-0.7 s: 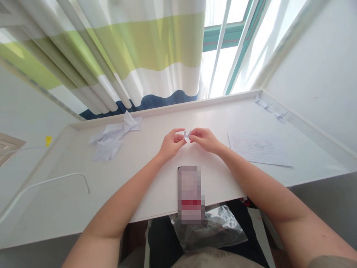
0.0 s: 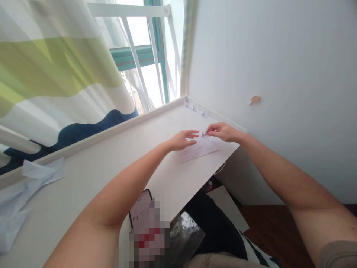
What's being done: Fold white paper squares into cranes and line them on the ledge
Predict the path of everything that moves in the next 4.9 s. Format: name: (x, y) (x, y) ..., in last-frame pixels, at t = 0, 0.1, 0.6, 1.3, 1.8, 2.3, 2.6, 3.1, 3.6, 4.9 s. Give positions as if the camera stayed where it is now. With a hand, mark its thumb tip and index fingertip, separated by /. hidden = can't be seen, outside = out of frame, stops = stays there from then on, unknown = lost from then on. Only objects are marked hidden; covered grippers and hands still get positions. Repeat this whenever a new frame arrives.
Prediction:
white paper crane: (202, 136) (207, 132) (219, 120) (215, 120) stops
creased white paper square: (10, 227) (10, 227) (10, 227) (10, 227) (10, 227) (4, 236) outside (56, 210) (135, 161) (133, 165)
left hand: (196, 144)/(200, 134) (202, 140)/(206, 134) (215, 127)/(218, 121) (207, 124)/(209, 119) (86, 179)/(90, 174) outside outside/(10, 261) (37, 247)/(37, 225) (123, 173)/(130, 166) (125, 177)/(126, 163)
right hand: (204, 133)/(205, 135) (209, 131)/(210, 132) (218, 124)/(218, 120) (218, 123)/(217, 122) (144, 150)/(142, 151) outside/(10, 221) outside (26, 221)/(49, 201) (129, 159)/(133, 153) (141, 166)/(130, 161)

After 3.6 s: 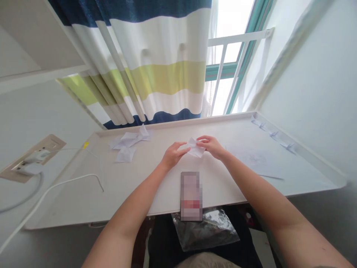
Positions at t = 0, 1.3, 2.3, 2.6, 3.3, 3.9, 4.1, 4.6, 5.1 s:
right hand: (194, 144)/(196, 142) (195, 155)/(189, 147) (192, 151)/(189, 149) (188, 160)/(186, 149) (195, 147)/(196, 140) (195, 147)/(193, 147) (198, 147)/(196, 148) (197, 151)/(189, 150) (195, 153)/(190, 153)

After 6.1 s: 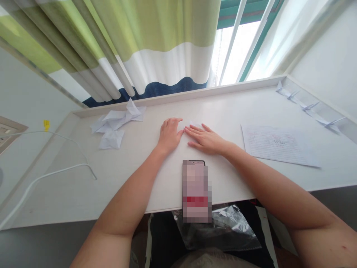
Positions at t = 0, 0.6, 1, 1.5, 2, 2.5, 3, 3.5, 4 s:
left hand: (180, 131)/(183, 122) (175, 130)/(183, 126) (184, 137)/(192, 134) (188, 140)/(189, 133) (182, 132)/(182, 136) (183, 135)/(182, 135) (187, 139)/(191, 136) (184, 139)/(185, 141) (183, 135)/(184, 135)
right hand: (187, 144)/(181, 132) (195, 130)/(193, 127) (203, 129)/(199, 130) (195, 139)/(187, 133) (198, 130)/(196, 132) (200, 130)/(195, 125) (196, 134)/(194, 138) (200, 142)/(189, 135) (198, 137)/(192, 137)

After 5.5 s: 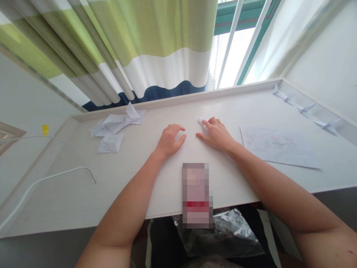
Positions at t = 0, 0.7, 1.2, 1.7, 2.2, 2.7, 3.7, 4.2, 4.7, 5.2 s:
creased white paper square: (201, 123) (192, 134) (192, 136) (192, 136) (194, 133) (191, 132) (192, 130) (189, 132) (191, 129) (192, 126)
left hand: (183, 135)/(184, 132) (186, 139)/(186, 139) (184, 138)/(186, 138) (188, 141)/(189, 137) (179, 142)/(185, 135) (183, 136)/(183, 138) (192, 146)/(194, 133) (181, 137)/(181, 126) (185, 131)/(184, 133) (185, 128)/(181, 136)
right hand: (197, 134)/(199, 124) (197, 138)/(195, 134) (198, 140)/(192, 136) (196, 138)/(192, 133) (210, 134)/(196, 134) (202, 136)/(196, 135) (194, 144)/(185, 133) (195, 140)/(191, 137) (198, 127)/(195, 127) (201, 124)/(200, 114)

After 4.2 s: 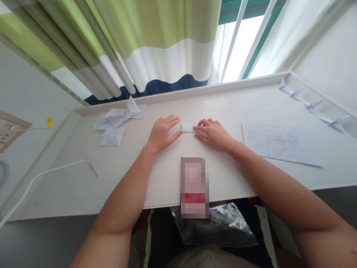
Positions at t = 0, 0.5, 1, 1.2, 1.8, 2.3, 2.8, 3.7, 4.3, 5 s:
creased white paper square: (189, 128) (191, 125) (192, 121) (193, 123) (191, 121) (191, 123) (190, 121) (191, 127) (192, 135) (190, 132)
left hand: (181, 132)/(182, 121) (185, 126)/(184, 128) (185, 124)/(181, 132) (185, 125)/(183, 131) (186, 122)/(184, 120) (189, 125)/(188, 120) (188, 124)/(184, 117) (192, 126)/(190, 125) (195, 130)/(189, 130) (191, 128)/(185, 127)
right hand: (195, 136)/(191, 132) (198, 122)/(195, 123) (201, 119)/(201, 109) (198, 122)/(196, 115) (194, 124)/(194, 121) (191, 129)/(192, 120) (194, 125)/(194, 119) (190, 128)/(195, 128) (190, 129)/(193, 130) (192, 126)/(194, 127)

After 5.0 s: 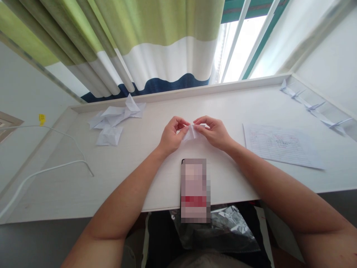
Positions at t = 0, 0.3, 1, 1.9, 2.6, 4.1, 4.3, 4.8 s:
creased white paper square: (191, 132) (193, 130) (193, 122) (193, 122) (193, 128) (198, 133) (198, 131) (197, 128)
left hand: (192, 128)/(186, 126) (190, 126)/(187, 126) (189, 123)/(184, 116) (190, 125)/(185, 117) (194, 127)/(191, 126) (194, 136)/(193, 132) (196, 132)/(193, 137) (195, 138)/(191, 128)
right hand: (193, 126)/(195, 126) (196, 123)/(197, 118) (197, 123)/(197, 116) (196, 125)/(197, 118) (193, 126)/(196, 125) (194, 125)/(199, 129) (195, 124)/(199, 129) (199, 118)/(201, 127)

